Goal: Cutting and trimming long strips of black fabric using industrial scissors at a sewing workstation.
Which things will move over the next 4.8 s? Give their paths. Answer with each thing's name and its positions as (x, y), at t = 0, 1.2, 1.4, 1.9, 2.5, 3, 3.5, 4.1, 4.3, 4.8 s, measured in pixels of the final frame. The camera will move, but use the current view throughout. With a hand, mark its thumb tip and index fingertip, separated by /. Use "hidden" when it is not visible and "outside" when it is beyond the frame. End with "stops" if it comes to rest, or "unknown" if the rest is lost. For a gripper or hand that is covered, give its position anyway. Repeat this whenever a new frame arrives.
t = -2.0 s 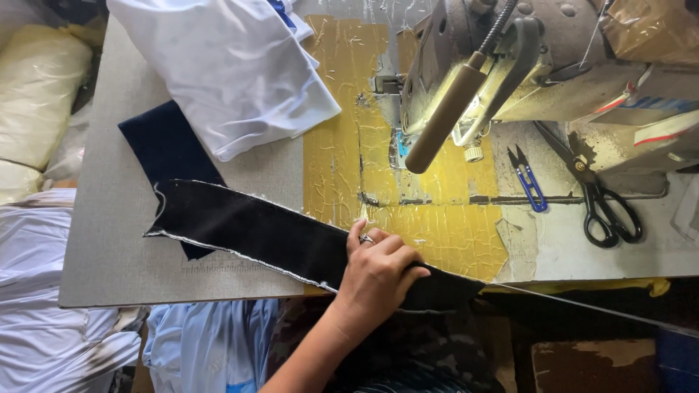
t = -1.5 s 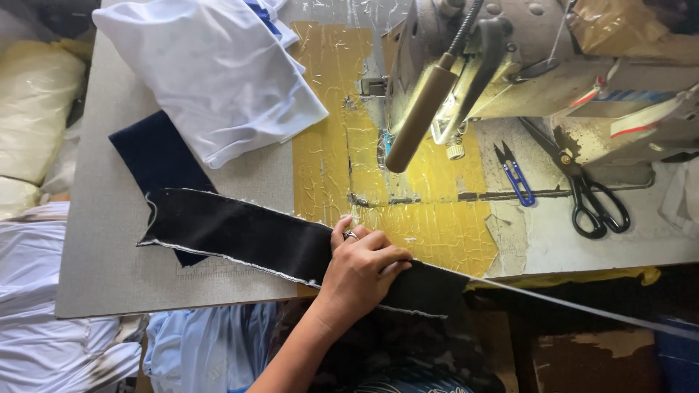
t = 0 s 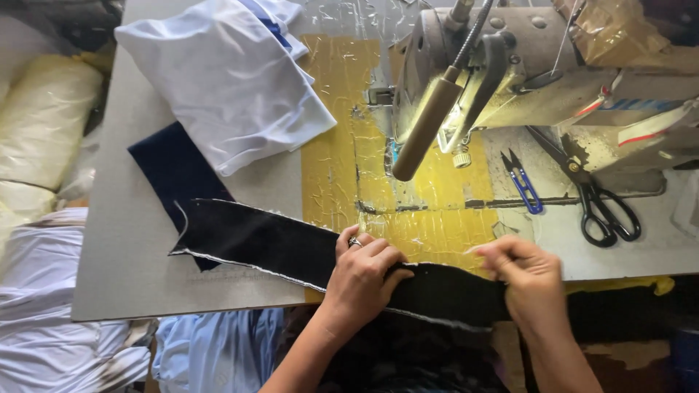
long black fabric strip: (322, 260) (319, 258) (320, 257) (323, 260) (313, 253) (312, 253) (304, 251) stops
white edging thread: (476, 251) (433, 246) (421, 247) (399, 254) (444, 223) (397, 258) (407, 257) (414, 240) (389, 259) (396, 258)
left hand: (410, 272)/(400, 266) (411, 272)/(399, 239) (411, 274)/(401, 235) (408, 275)/(401, 227) (399, 272)/(394, 227) (405, 269)/(393, 228) (397, 273)/(383, 229) (398, 273)/(383, 241) (396, 269)/(380, 236) (395, 272)/(378, 243)
right hand: (478, 254)/(473, 256) (425, 250)/(428, 248) (417, 248)/(419, 253) (400, 252)/(404, 252) (426, 236)/(425, 239) (397, 265)/(401, 262) (396, 266)/(404, 267) (403, 246)/(403, 245) (387, 262)/(389, 258) (386, 263)/(393, 263)

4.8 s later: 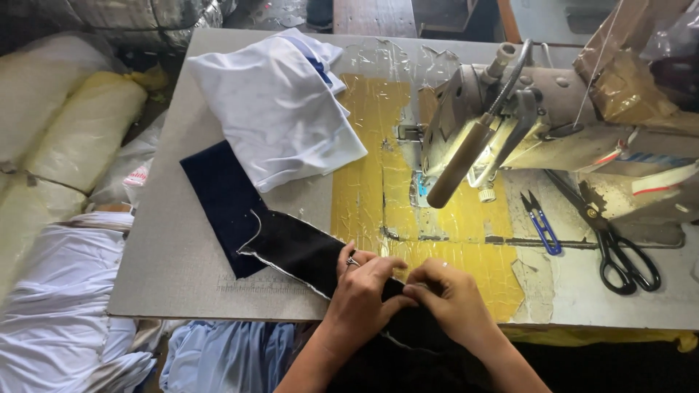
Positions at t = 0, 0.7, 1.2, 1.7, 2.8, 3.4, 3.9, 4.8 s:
long black fabric strip: (328, 267) (404, 322) (401, 323) (410, 323) (407, 331) (417, 326) stops
white edging thread: (415, 286) (410, 286) (409, 288) (444, 269) (419, 290) (439, 261) (431, 271) (411, 277)
left hand: (413, 300)/(399, 269) (416, 299)/(399, 288) (409, 298)/(398, 274) (418, 306)/(397, 290) (407, 301)/(390, 263) (406, 304)/(386, 289) (398, 300)/(382, 285) (397, 300)/(386, 285)
right hand: (405, 290)/(412, 291) (412, 286)/(416, 286) (402, 293)/(410, 294) (431, 270)/(431, 275) (408, 291)/(415, 294) (423, 267)/(425, 267) (414, 275)/(418, 279) (401, 281)/(404, 279)

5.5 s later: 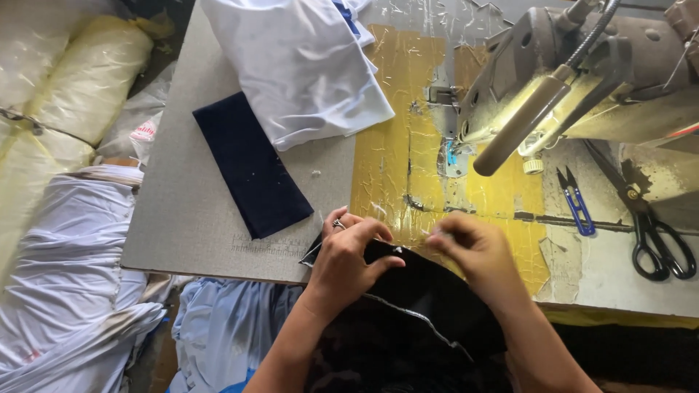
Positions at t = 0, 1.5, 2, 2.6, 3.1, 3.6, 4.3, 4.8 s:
white edging thread: (439, 234) (415, 235) (452, 218) (440, 245) (432, 246) (422, 251) (573, 323) (485, 271)
left hand: (402, 267)/(389, 241) (394, 260)/(386, 210) (406, 269)/(399, 207) (412, 273)/(409, 214) (412, 273)/(411, 216) (412, 276)/(412, 218) (411, 262)/(406, 212) (413, 264)/(404, 206)
right hand: (423, 243)/(426, 238) (409, 241)/(407, 236) (433, 224)/(433, 229) (421, 251)/(422, 247) (420, 251)/(420, 249) (407, 259)/(409, 251) (659, 265)/(648, 284) (472, 282)/(464, 269)

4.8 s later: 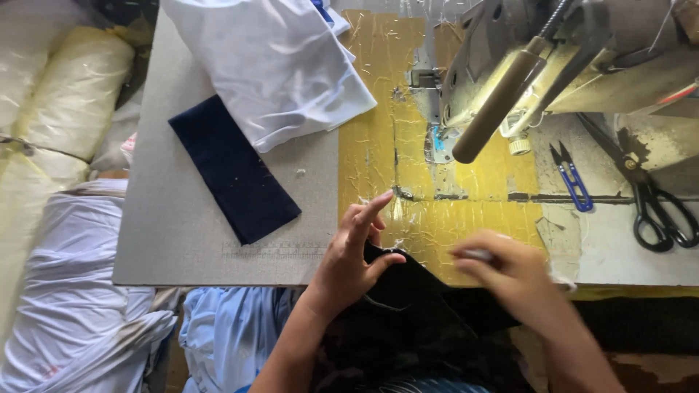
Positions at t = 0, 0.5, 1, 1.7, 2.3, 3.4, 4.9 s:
long black fabric strip: (417, 290) (423, 298) (443, 307) (435, 312) (442, 315) (421, 308) (377, 267)
white edging thread: (476, 255) (453, 234) (458, 258) (488, 247) (453, 275) (445, 274) (604, 312)
left hand: (402, 255)/(384, 198) (406, 282)/(400, 264) (427, 300)/(412, 289) (433, 304)/(409, 301) (439, 308)/(418, 306) (400, 294)/(394, 283) (349, 225)/(345, 225)
right hand: (464, 268)/(455, 256) (430, 247)/(432, 247) (432, 272)/(434, 264) (454, 261)/(461, 257) (427, 280)/(437, 280) (432, 283)/(431, 281) (625, 357)/(634, 357)

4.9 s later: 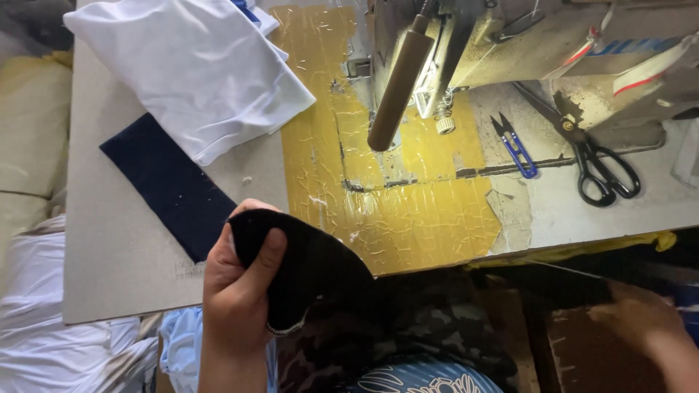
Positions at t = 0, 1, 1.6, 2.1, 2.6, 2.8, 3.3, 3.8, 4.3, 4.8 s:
long black fabric strip: (315, 271) (233, 308) (509, 293) (471, 318) (417, 219) (427, 221) stops
left hand: (282, 232)/(280, 232) (175, 155)/(211, 216) (288, 321)/(304, 322) (319, 294)/(380, 296) (246, 257)/(281, 264) (278, 264)/(318, 235) (342, 262)/(346, 243) (361, 260)/(361, 264) (324, 265)/(319, 263) (299, 259)/(297, 264)
right hand: (601, 314)/(611, 312) (407, 350)/(422, 348) (661, 228)/(605, 176) (585, 328)/(553, 313) (574, 226)/(537, 207) (514, 252)/(510, 208) (555, 245)/(555, 220) (400, 257)/(400, 257) (348, 256)/(353, 252) (470, 221)/(470, 225)

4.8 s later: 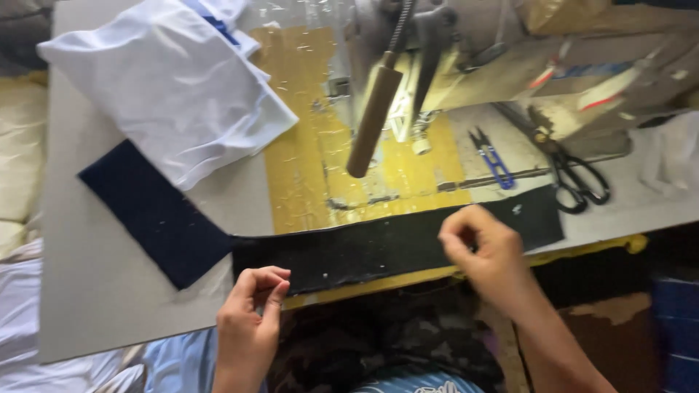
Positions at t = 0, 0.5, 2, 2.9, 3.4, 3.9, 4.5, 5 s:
long black fabric strip: (402, 245) (402, 245) (402, 245) (402, 245) (406, 293) (407, 246) (394, 253) (402, 237)
left hand: (283, 284)/(282, 289) (321, 283)/(319, 279) (292, 310)/(301, 312) (347, 305)/(357, 257) (277, 331)/(293, 319) (289, 217)/(283, 181) (303, 318)/(294, 252) (227, 175)/(208, 139)
right hand: (448, 236)/(448, 241) (475, 245)/(474, 249) (512, 208)/(517, 215) (492, 257)/(498, 265) (535, 265)/(505, 251) (541, 228)/(557, 200) (556, 273)/(511, 238) (546, 261)/(541, 242)

